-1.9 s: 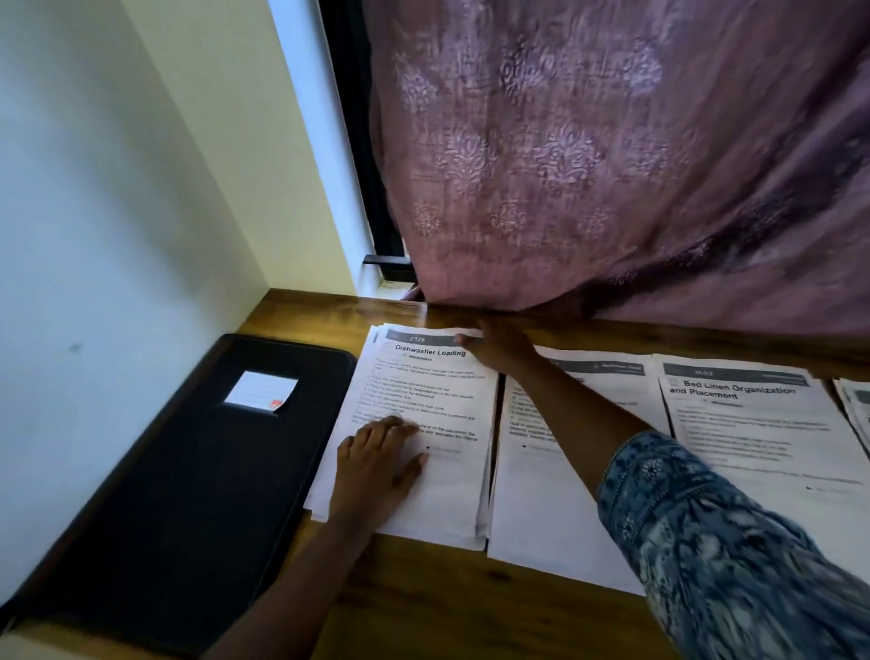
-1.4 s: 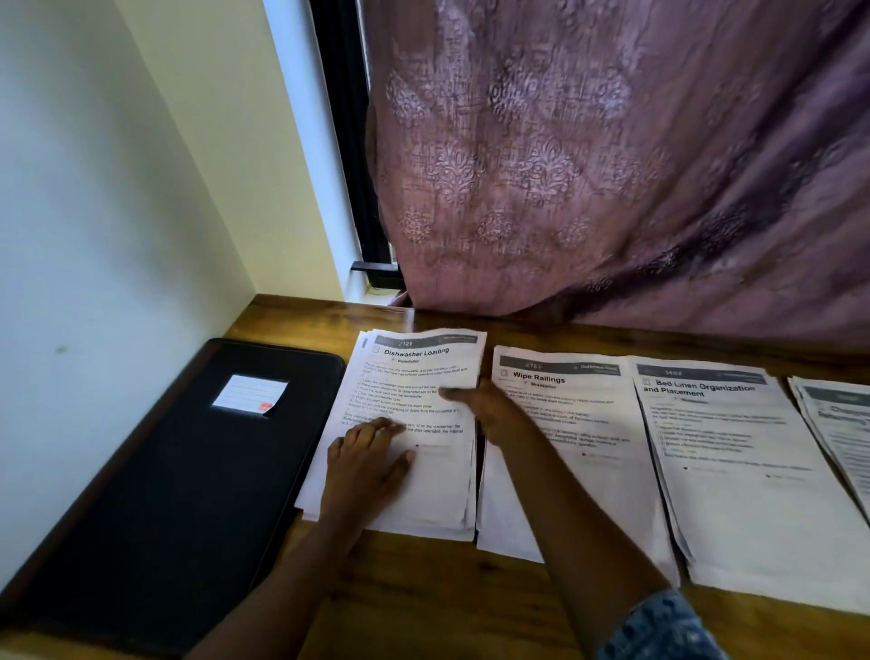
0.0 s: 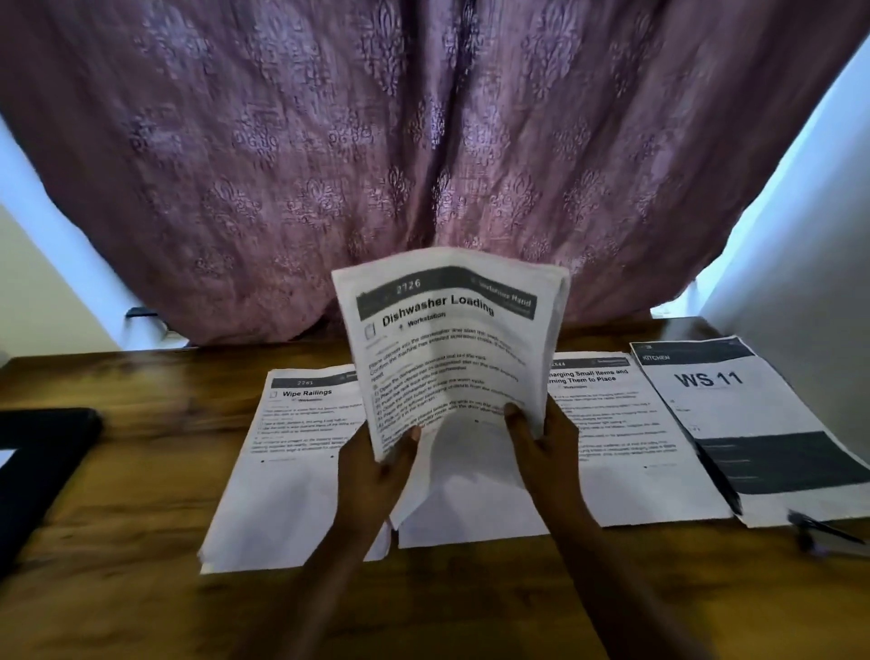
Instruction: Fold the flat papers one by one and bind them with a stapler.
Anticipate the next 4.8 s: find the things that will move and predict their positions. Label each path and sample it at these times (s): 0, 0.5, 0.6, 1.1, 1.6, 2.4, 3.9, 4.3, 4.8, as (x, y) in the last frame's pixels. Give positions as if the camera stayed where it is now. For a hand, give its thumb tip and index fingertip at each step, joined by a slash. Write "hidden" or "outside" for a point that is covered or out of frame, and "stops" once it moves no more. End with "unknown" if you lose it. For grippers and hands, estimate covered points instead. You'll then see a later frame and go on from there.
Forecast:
Dishwasher Loading paper stack: (455, 381) (473, 454) (480, 488) (486, 538) (485, 545) stops
left hand: (417, 429)/(407, 396) (435, 484)/(426, 449) (454, 517)/(432, 483) (473, 470)/(457, 437) (483, 468)/(472, 449) (471, 453)/(469, 436) (470, 465)/(469, 439) (472, 450)/(467, 424) (472, 463)/(468, 437)
right hand: (504, 403)/(513, 384) (534, 437)/(526, 416) (535, 462)/(528, 443) (530, 487)/(526, 478) (510, 450)/(518, 407) (501, 477)/(489, 454) (503, 445)/(520, 407) (489, 485)/(480, 463) (502, 450)/(520, 413)

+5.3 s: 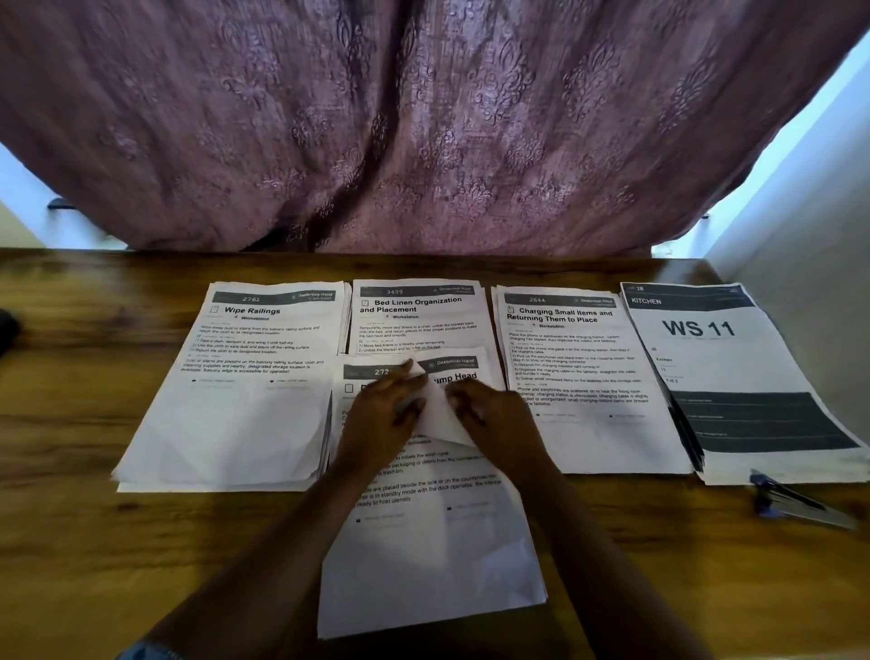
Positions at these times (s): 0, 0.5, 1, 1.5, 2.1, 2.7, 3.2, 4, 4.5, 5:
Dishwasher Loading paper stack: (427, 483) (427, 481) (426, 483) (426, 483) (425, 483) (426, 483) (427, 483) (436, 402) (446, 285) (460, 365)
left hand: (422, 400)/(422, 371) (423, 392)/(419, 359) (417, 397)/(420, 368) (408, 376)/(403, 341) (413, 394)/(418, 368) (415, 395)/(416, 371) (395, 374)/(386, 338) (359, 341)/(362, 314) (358, 343)/(350, 337) (379, 413)/(369, 378)
right hand: (452, 394)/(449, 380) (456, 389)/(483, 347) (460, 389)/(471, 352) (436, 421)/(431, 384) (463, 380)/(491, 352) (463, 389)/(474, 358) (430, 420)/(462, 372) (550, 382)/(535, 354) (515, 365)/(526, 350) (493, 413)/(507, 402)

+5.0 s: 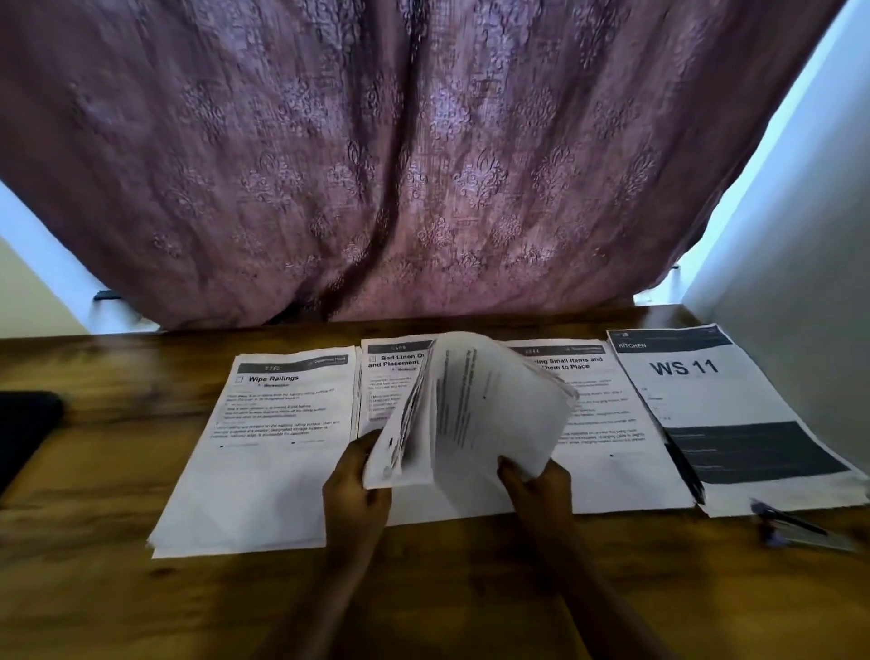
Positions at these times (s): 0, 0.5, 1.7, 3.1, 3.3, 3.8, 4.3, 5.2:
Dishwasher Loading paper stack: (465, 415) (465, 471) (462, 511) (496, 520) (496, 516) (483, 515) (431, 503) (431, 511)
blue and silver stapler: (802, 528) (802, 528) (802, 528) (802, 528) (783, 526) (662, 583) (449, 628) (406, 625)
left hand: (395, 464)/(385, 431) (378, 511)/(373, 497) (366, 590)/(360, 585) (405, 602)/(403, 599) (403, 603)/(401, 598) (394, 606)/(393, 598) (363, 590)/(361, 583) (373, 602)/(369, 588)
right hand: (500, 458)/(512, 447) (546, 479)/(543, 456) (524, 502)/(557, 460) (702, 534)/(718, 487) (788, 549)/(809, 512) (683, 610)/(673, 567) outside/(462, 626) (404, 613)/(437, 577)

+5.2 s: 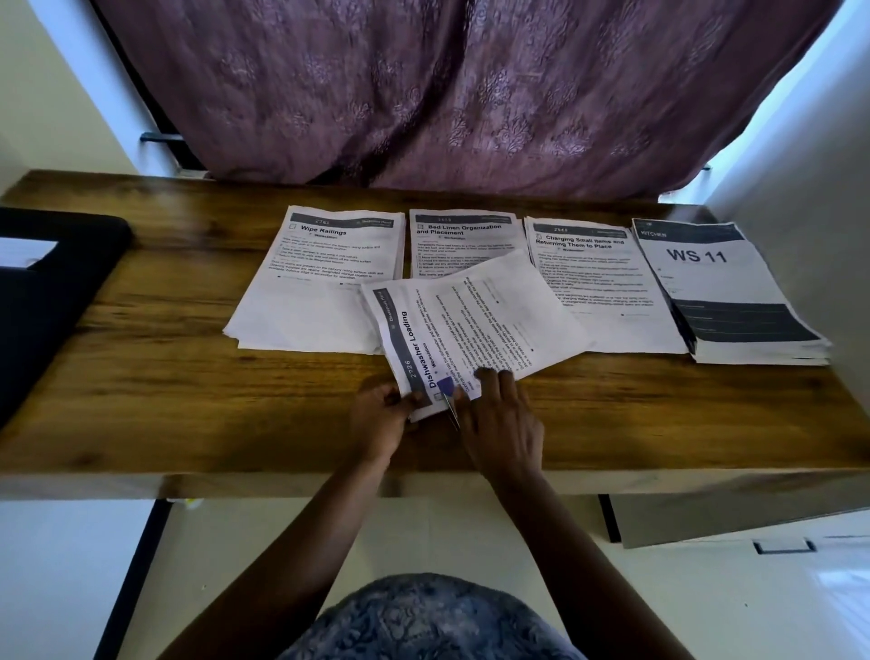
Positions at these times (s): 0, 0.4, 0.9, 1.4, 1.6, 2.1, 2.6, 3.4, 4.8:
Dishwasher Loading paper stack: (473, 329) (478, 329) (472, 324) (472, 325) (474, 327) (472, 325) (469, 327) (513, 324) (243, 270)
blue and silver stapler: (451, 403) (465, 437) (464, 434) (467, 437) (465, 436) (457, 416) (473, 402) (694, 388) hidden
left hand: (422, 391)/(418, 383) (419, 391)/(418, 392) (417, 397)/(419, 392) (415, 394)/(415, 391) (413, 394)/(413, 391) (417, 394)/(411, 391) (421, 392)/(416, 387) (482, 382)/(473, 372) (131, 196)/(134, 202)
right hand: (459, 380)/(478, 373) (408, 344)/(422, 321) (400, 348)/(419, 329) (397, 350)/(413, 316) (394, 351)/(412, 313) (417, 332)/(435, 311) (475, 420)/(489, 400) (686, 407)/(684, 382) (268, 218)/(268, 210)

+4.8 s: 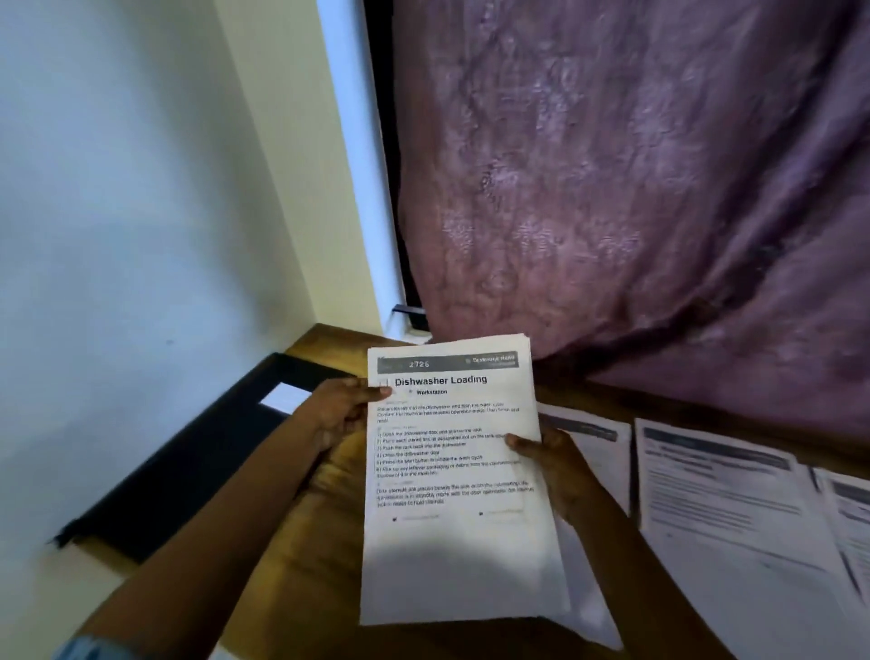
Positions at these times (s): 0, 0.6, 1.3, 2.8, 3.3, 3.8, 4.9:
Dishwasher Loading paper stack: (458, 476) (404, 484) (400, 472) (378, 462) stops
Wipe Railings paper stack: (598, 490) (598, 490) (598, 490) (556, 481) (641, 489) (739, 513) outside
left hand: (389, 395)/(387, 393) (372, 405)/(366, 395) (380, 440)/(374, 419) (513, 434)/(507, 392) (589, 455)/(585, 411) (723, 538)/(704, 526) (689, 587)/(660, 541)
right hand: (500, 440)/(497, 423) (453, 454)/(455, 442) (444, 434)/(473, 406) (599, 402)/(596, 391) (708, 495)/(705, 467) (784, 571)/(798, 552) outside/(809, 645)

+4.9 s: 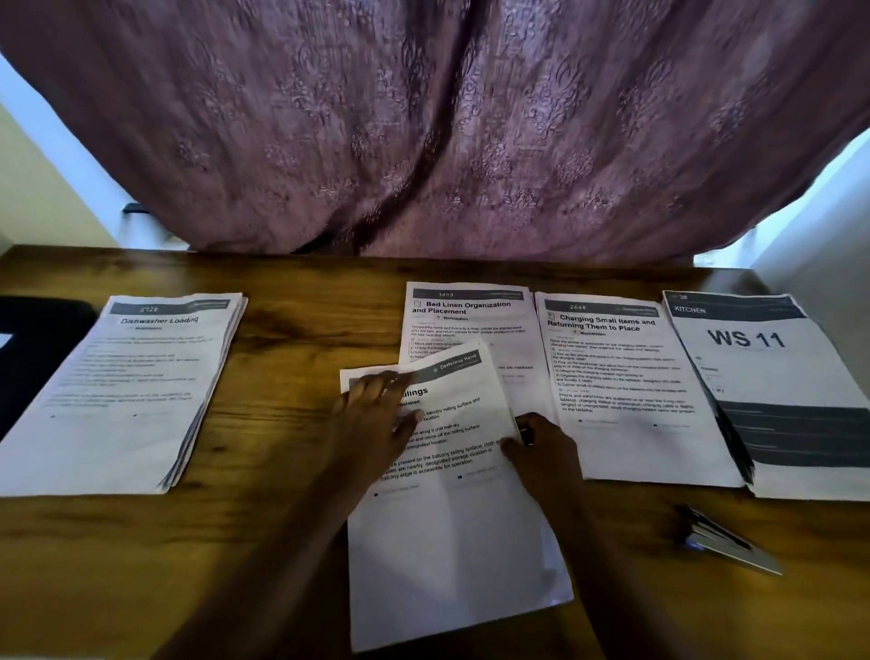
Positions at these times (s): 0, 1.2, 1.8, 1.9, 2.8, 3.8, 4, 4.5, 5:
left hand: (421, 409)/(410, 381) (425, 416)/(416, 374) (413, 399)/(412, 365) (425, 415)/(419, 377) (419, 414)/(413, 372) (417, 409)/(418, 374) (421, 414)/(418, 378) (404, 391)/(404, 356) (404, 424)/(416, 378)
right hand: (504, 434)/(508, 421) (464, 395)/(471, 355) (433, 449)/(431, 427) (453, 413)/(447, 396) (465, 396)/(465, 368) (438, 427)/(432, 416) (468, 400)/(476, 355) (452, 412)/(442, 380) (467, 406)/(470, 359)

